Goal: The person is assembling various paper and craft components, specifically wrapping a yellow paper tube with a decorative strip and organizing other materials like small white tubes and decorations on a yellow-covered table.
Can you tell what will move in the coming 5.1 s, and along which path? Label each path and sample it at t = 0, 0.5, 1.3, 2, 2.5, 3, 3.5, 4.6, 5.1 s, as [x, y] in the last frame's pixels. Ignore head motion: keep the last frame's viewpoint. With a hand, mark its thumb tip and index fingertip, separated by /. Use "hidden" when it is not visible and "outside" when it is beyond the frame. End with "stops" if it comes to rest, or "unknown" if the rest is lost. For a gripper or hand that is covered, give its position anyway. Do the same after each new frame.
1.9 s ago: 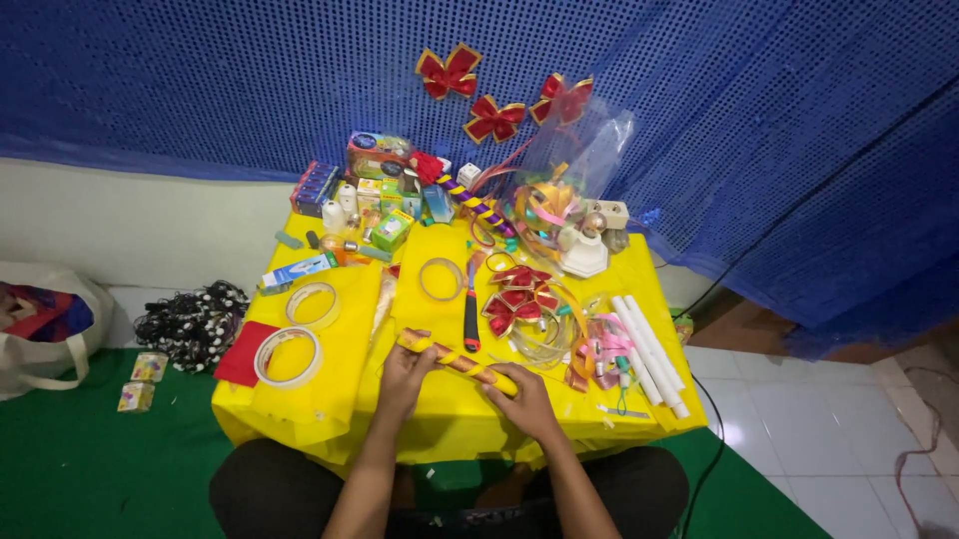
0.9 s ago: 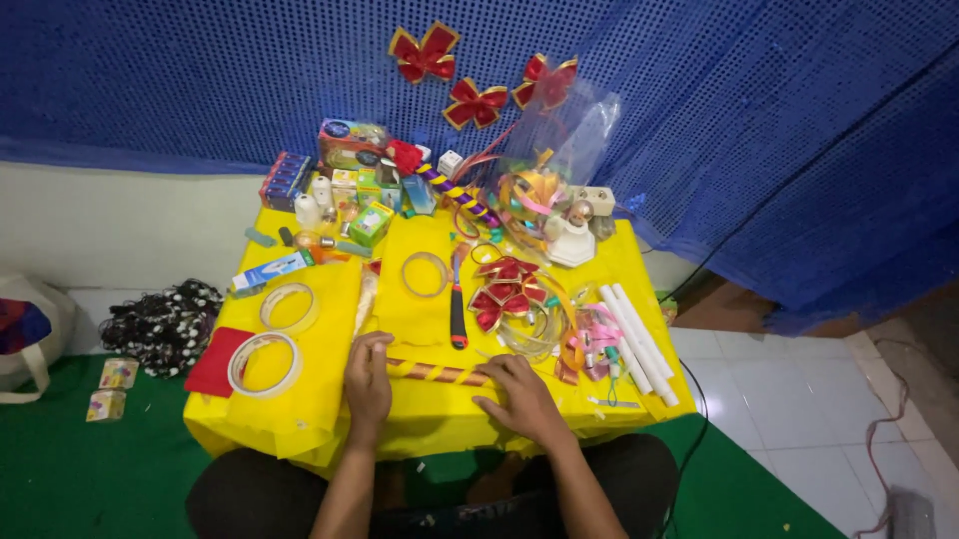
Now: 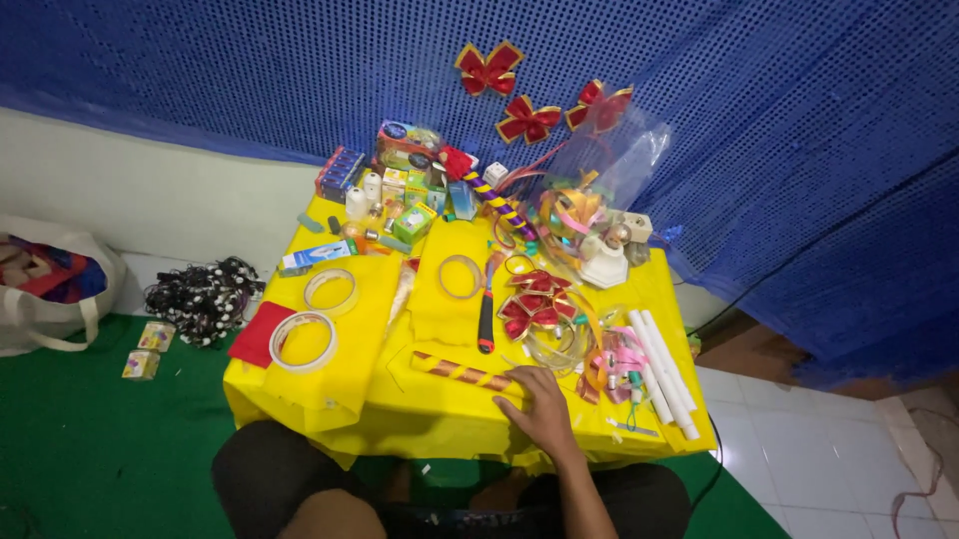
yellow paper tube with copper spiral stripe: [469, 374] [470, 377] [486, 350] [468, 355] stops
short copper ribbon strip: hidden hidden hidden hidden hidden hidden hidden [601, 345] [593, 324]
right hand: [499, 402]/[508, 376] [499, 403]/[508, 378] [504, 381]/[508, 367] [505, 374]/[499, 367] [503, 374]/[498, 365] [501, 375]/[498, 365] [506, 372]/[498, 364] [606, 338]/[610, 343] [616, 326]/[613, 325]

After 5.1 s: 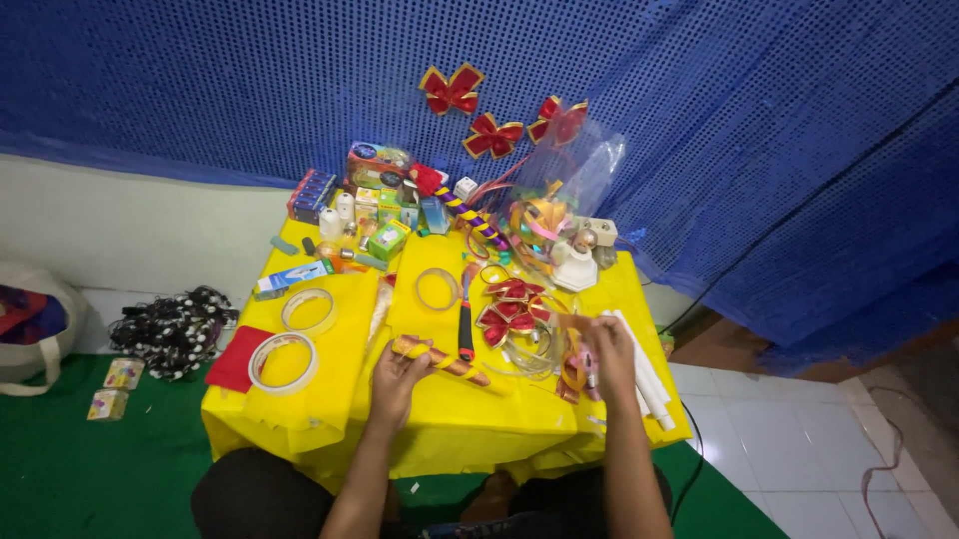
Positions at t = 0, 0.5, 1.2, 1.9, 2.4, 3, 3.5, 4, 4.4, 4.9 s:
short copper ribbon strip: [574, 323] [496, 366] [496, 365] [489, 376] [475, 386] [467, 391] [465, 384] [460, 389] stops
left hand: [429, 357]/[417, 338] [421, 356]/[413, 338] [419, 357]/[411, 338] [419, 359]/[414, 341] [419, 359]/[414, 342] [416, 356]/[412, 339] [426, 362]/[421, 339] [453, 379]/[457, 373] stops
right hand: [596, 323]/[593, 323] [520, 358]/[520, 357] [521, 363]/[521, 361] [496, 379]/[495, 374] [482, 387]/[479, 378] [479, 410]/[477, 378] [480, 397]/[476, 370] [473, 394]/[467, 370] stops

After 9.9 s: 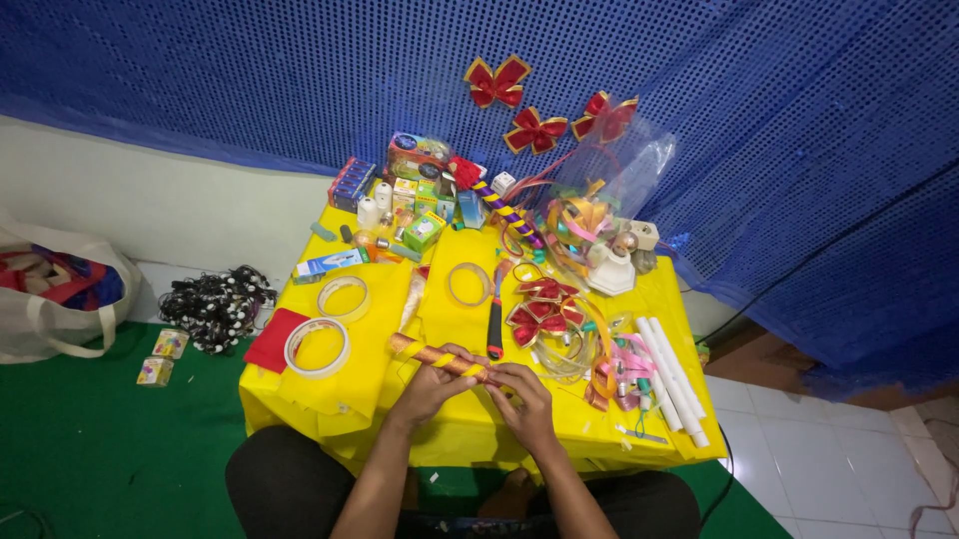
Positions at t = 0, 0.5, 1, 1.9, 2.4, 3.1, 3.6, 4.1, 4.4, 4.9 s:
yellow paper tube with copper spiral stripe: [453, 362] [460, 364] [463, 385] stops
short copper ribbon strip: [489, 377] [492, 380] [500, 394] [493, 397] [492, 396] [497, 396] stops
left hand: [471, 382]/[469, 363] [473, 378]/[475, 351] [440, 380]/[414, 350] [488, 400]/[489, 389] [486, 401]/[490, 390] stops
right hand: [487, 390]/[491, 376] [494, 393]/[497, 378] [500, 405]/[501, 391] [500, 407]/[502, 392] [500, 406]/[503, 396] [503, 408]/[503, 396] [501, 413]/[503, 407] [504, 411]/[504, 402] [503, 408]/[503, 397] [505, 409]/[512, 395]

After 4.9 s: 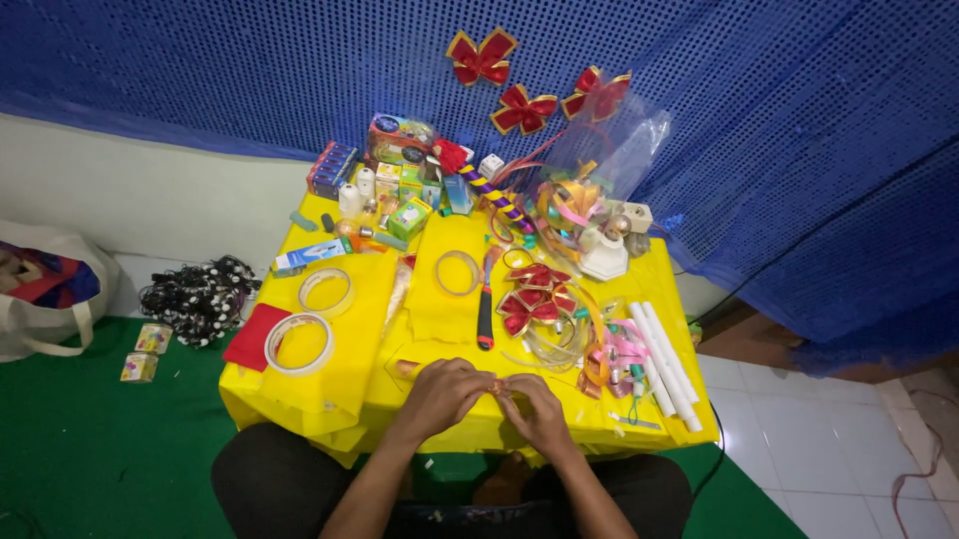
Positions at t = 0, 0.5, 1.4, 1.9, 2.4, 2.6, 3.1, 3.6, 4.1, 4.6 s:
left hand: [481, 394]/[490, 382] [482, 393]/[491, 386] [482, 392]/[492, 388] [478, 393]/[494, 386] [478, 395]/[494, 386] [480, 392]/[496, 383] [479, 392]/[490, 376] [481, 391]/[488, 375] [480, 391]/[483, 357] [477, 390]/[489, 366]
right hand: [499, 399]/[506, 386] [501, 397]/[509, 382] [505, 392]/[510, 380] [504, 394]/[505, 382] [504, 396]/[507, 380] [502, 397]/[505, 382] [501, 397]/[499, 381] [499, 397]/[498, 381] [492, 398]/[489, 373] [491, 399]/[504, 355]

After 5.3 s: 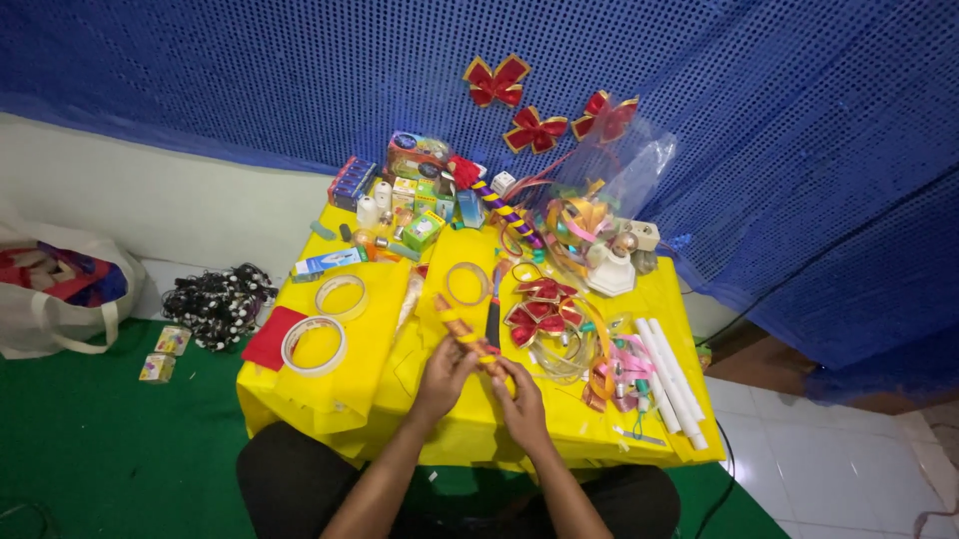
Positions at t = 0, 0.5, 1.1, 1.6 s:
yellow paper tube with copper spiral stripe: [475, 344] [471, 342] [489, 356] [485, 363]
short copper ribbon strip: [494, 370] [491, 371] [518, 380] [514, 382]
left hand: [476, 358]/[477, 338] [472, 355]/[474, 337] [443, 347]/[451, 325] [438, 337]/[448, 327]
right hand: [495, 381]/[498, 358] [485, 383]/[489, 366] [514, 391]/[519, 368] [508, 393]/[518, 366]

